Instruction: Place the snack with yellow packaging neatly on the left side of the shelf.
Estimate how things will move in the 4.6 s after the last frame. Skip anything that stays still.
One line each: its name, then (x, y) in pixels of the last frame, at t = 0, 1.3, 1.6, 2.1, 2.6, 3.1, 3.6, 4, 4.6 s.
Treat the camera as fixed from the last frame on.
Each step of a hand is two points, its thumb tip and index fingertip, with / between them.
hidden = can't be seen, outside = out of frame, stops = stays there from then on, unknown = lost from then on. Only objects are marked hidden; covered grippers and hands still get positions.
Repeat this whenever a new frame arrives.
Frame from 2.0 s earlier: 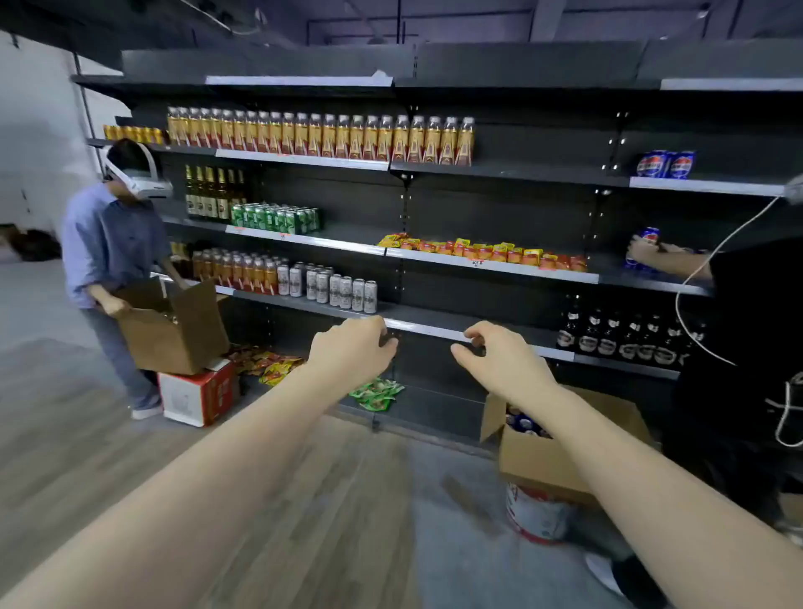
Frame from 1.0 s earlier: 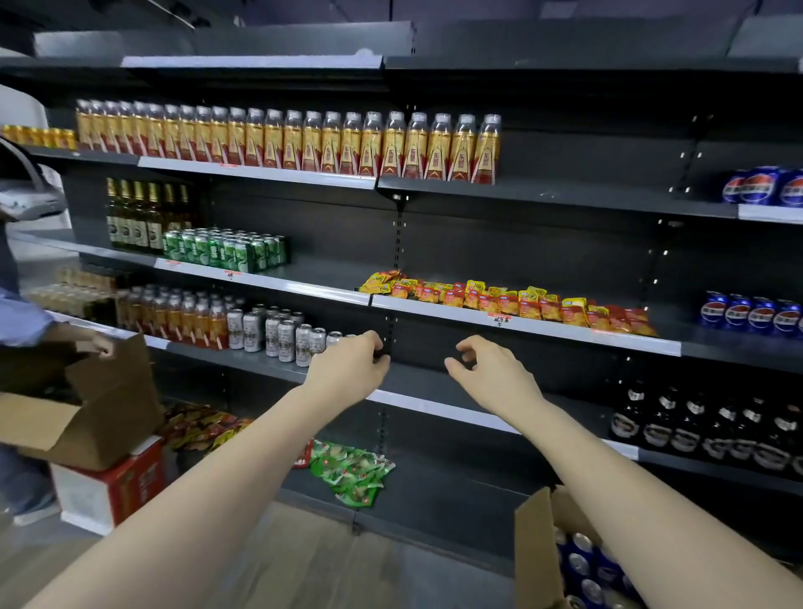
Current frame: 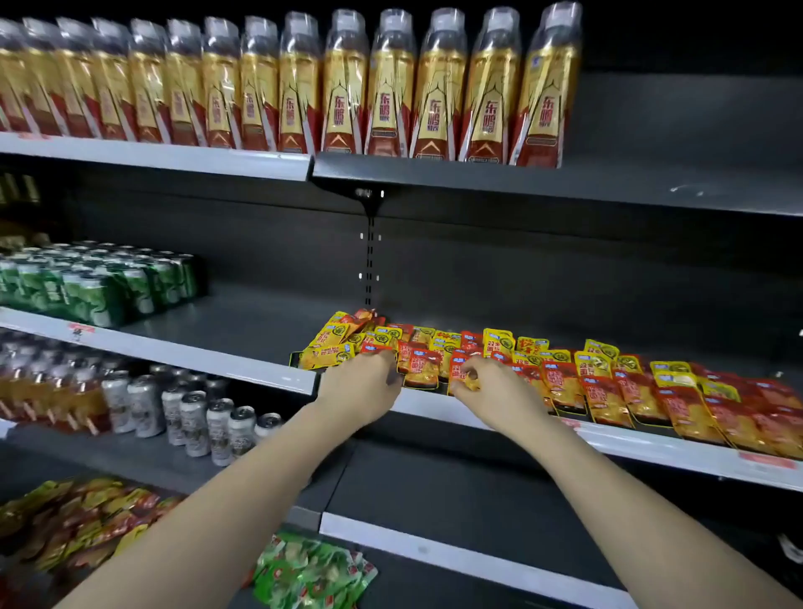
yellow Konchew snack packet: hidden (495, 337) (495, 333) (495, 327) (496, 320) (461, 295) (440, 316) (448, 316) (434, 339)
red Konchew snack packet: hidden (428, 330) (428, 330) (428, 330) (428, 330) (428, 330) (428, 330) (428, 330) (422, 352)
left hand: (397, 369)/(389, 364) (443, 352)/(440, 338) (444, 344)/(437, 332) (486, 337)/(482, 337) (484, 321)/(491, 312) (451, 288)/(452, 284) (430, 329)/(424, 336) (432, 353)/(423, 353) (432, 350)/(423, 345)
right hand: (453, 377)/(461, 365) (452, 355)/(456, 345) (475, 337)/(475, 328) (498, 338)/(510, 336) (497, 318)/(509, 307) (460, 292)/(471, 268) (440, 313)/(450, 296) (452, 313)/(463, 300) (437, 336)/(441, 328)

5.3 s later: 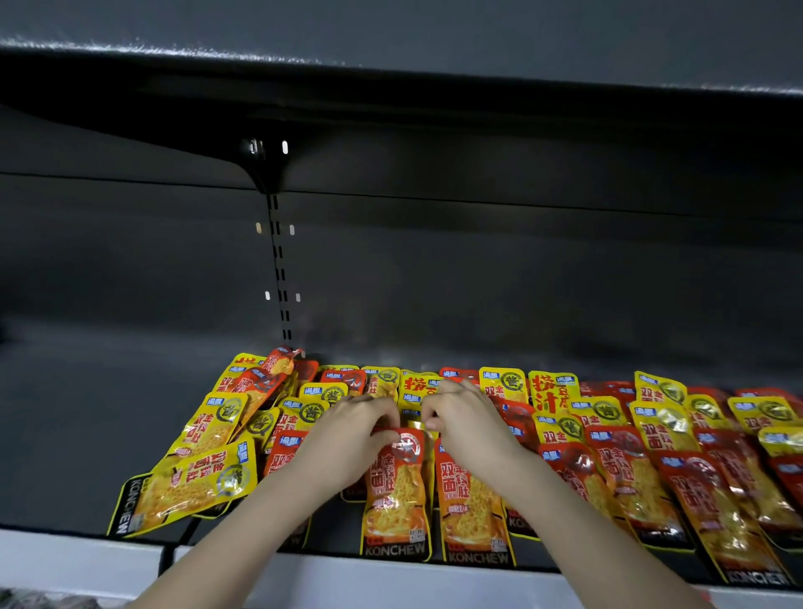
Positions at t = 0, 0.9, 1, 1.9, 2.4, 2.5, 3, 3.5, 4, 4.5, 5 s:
yellow Konchew snack packet: (424, 446) (425, 484) stops
yellow Konchew snack packet: (503, 384) (503, 384) (503, 384) (504, 381) (505, 316) (468, 306) (383, 365) (386, 401) (380, 384) hidden hidden
red Konchew snack packet: (397, 493) (393, 493) (391, 491) (391, 491) (391, 491) (391, 491) (391, 491) (391, 491) (391, 491) (386, 493) (474, 420)
red Konchew snack packet: (374, 460) (374, 460) (374, 460) (374, 460) (373, 436) (370, 432) (353, 427) (354, 440) (354, 447) (359, 451) (371, 460)
left hand: (402, 424)/(400, 420) (396, 419)/(410, 410) (401, 417)/(410, 407) (377, 407)/(372, 391) (372, 398)/(375, 395) (371, 394)/(376, 391) (370, 388)/(377, 381) (372, 399)/(376, 390) (381, 402)/(385, 394) (365, 408)/(381, 387) (439, 364)/(445, 354)
right hand: (435, 413)/(421, 419) (485, 390)/(475, 380) (513, 383)/(505, 369) (504, 378)/(515, 369) (530, 300)/(529, 295) (498, 295)/(500, 289) (404, 356)/(403, 352) (388, 392)/(378, 390) (392, 368)/(382, 375) (385, 443)/(390, 402) (489, 374)/(482, 365)

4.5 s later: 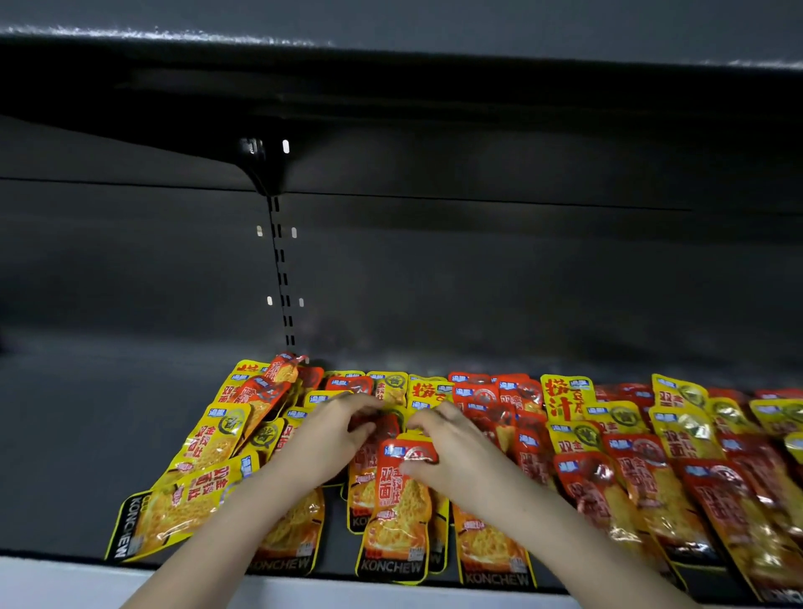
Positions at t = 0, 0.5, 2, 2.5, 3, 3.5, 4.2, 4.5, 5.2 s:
red Konchew snack packet: (398, 509) (489, 432) (558, 507) stops
yellow Konchew snack packet: (573, 437) hidden (585, 437) (580, 405) (603, 387) (486, 376) (390, 469) (372, 469) (364, 489)
red Konchew snack packet: (369, 467) (381, 475) (381, 475) (381, 475) (381, 475) (381, 475) (348, 451) (321, 403) (325, 416)
left hand: (373, 417)/(389, 395) (451, 372)/(456, 362) (559, 408)/(546, 395) (544, 407)/(561, 388) (562, 363)/(571, 339) (362, 378)/(360, 367) (360, 402)/(359, 397) (311, 364)/(313, 370) (314, 364)/(325, 366)
right hand: (395, 456)/(400, 411) (503, 381)/(496, 372) (576, 422)/(579, 398) (570, 416)/(570, 383) (596, 349)/(605, 336) (480, 335)/(494, 320) (387, 413)/(388, 400) (375, 411)/(377, 400) (369, 416)/(376, 397)

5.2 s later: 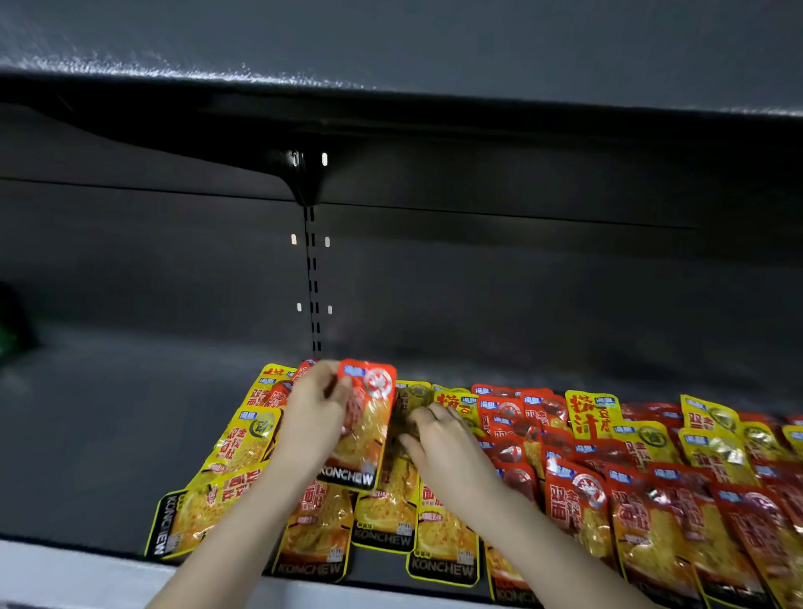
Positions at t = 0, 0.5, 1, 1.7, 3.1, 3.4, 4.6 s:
red Konchew snack packet: (359, 424) (376, 476) (399, 432) (649, 413) (627, 461) (614, 455) (617, 405)
left hand: (347, 372)/(357, 375) (364, 420)/(366, 397) (379, 383)/(389, 368) (610, 411)/(616, 387) (637, 455)/(624, 444) (587, 414)/(590, 411) (596, 386)/(592, 361)
right hand: (397, 425)/(404, 407) (407, 497)/(408, 425) (424, 451)/(426, 403) (645, 388)/(666, 343) (622, 428)/(607, 421) (628, 428)/(612, 423) (650, 360)/(633, 361)

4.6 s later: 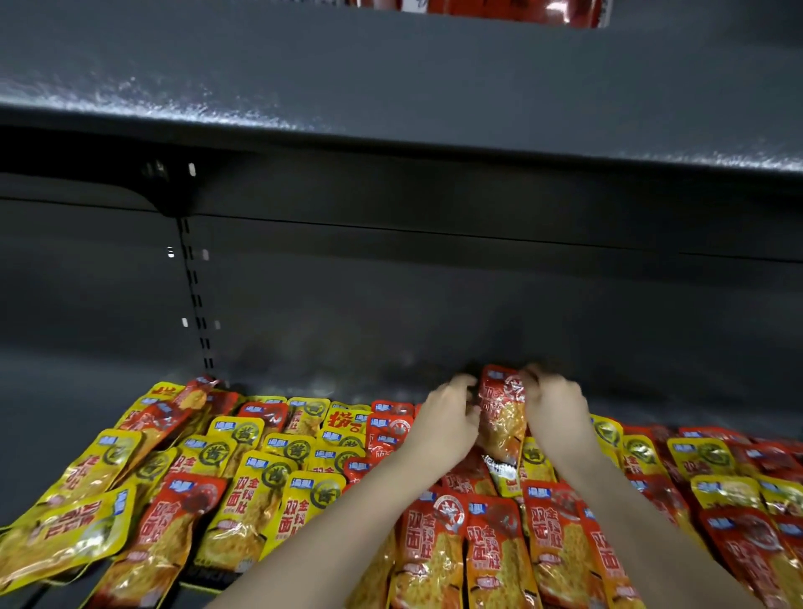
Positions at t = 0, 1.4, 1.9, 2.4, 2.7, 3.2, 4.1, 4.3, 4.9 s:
red Konchew snack packet: (502, 421) (489, 453) (489, 453) hidden hidden hidden hidden hidden hidden
yellow snack packet with large red characters: hidden (494, 419) (507, 373) (380, 390) (262, 470) (223, 550) (223, 541) stops
red Konchew snack packet: (161, 540) (161, 540) (161, 540) (161, 540) (161, 540) (161, 540) (166, 477) (210, 439) (511, 399)
left hand: (476, 403)/(477, 377) (465, 419)/(466, 408) (490, 385)/(479, 342) (372, 375)/(371, 340) (257, 427)/(269, 390) (222, 496)/(242, 463) (177, 421)/(186, 421) (223, 378)/(234, 383) (488, 367)/(467, 340)
right hand: (532, 375)/(520, 375) (505, 414)/(500, 402) (539, 363)/(527, 349) (405, 345)/(409, 323) (294, 413)/(284, 403) (258, 480)/(256, 467) (205, 547)/(243, 488) (256, 460)/(292, 412) (513, 371)/(525, 381)

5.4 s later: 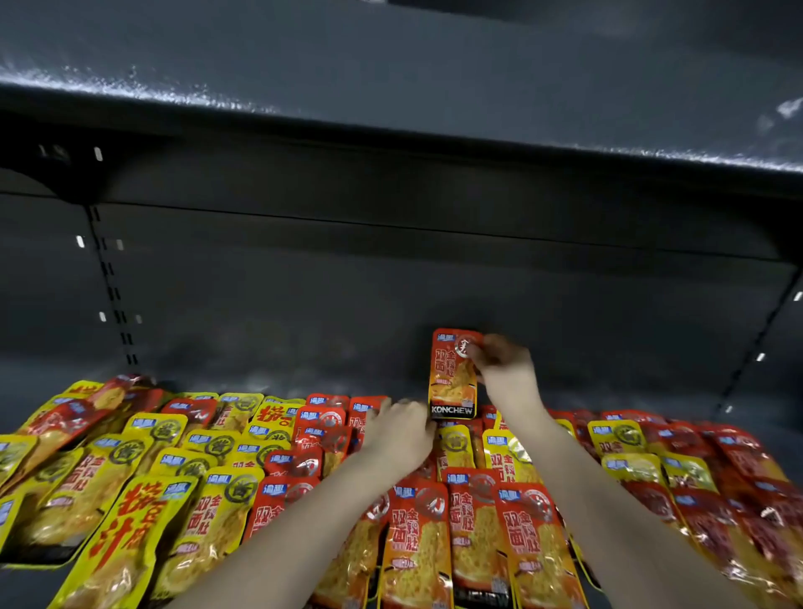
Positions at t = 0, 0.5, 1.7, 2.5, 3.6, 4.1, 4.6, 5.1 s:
red Konchew snack packet: (454, 373) (436, 379) (415, 408) stops
yellow Konchew snack packet: (454, 447) (454, 447) (450, 451) (358, 388) (70, 538) (39, 562) (66, 498) (66, 498)
yellow Konchew snack packet: (8, 519) (8, 519) (8, 519) (8, 519) (8, 519) (8, 519) outside outside
left hand: (428, 414)/(423, 417) (433, 419)/(430, 421) (416, 430)/(429, 408) (361, 376)/(346, 334) (89, 506)/(101, 438) (16, 503)/(51, 458) outside outside
right hand: (465, 346)/(467, 351) (455, 356)/(452, 362) (444, 436)/(451, 431) (375, 341)/(368, 340) (66, 511)/(113, 442) (34, 517)/(71, 457) outside/(23, 530) outside/(10, 521)

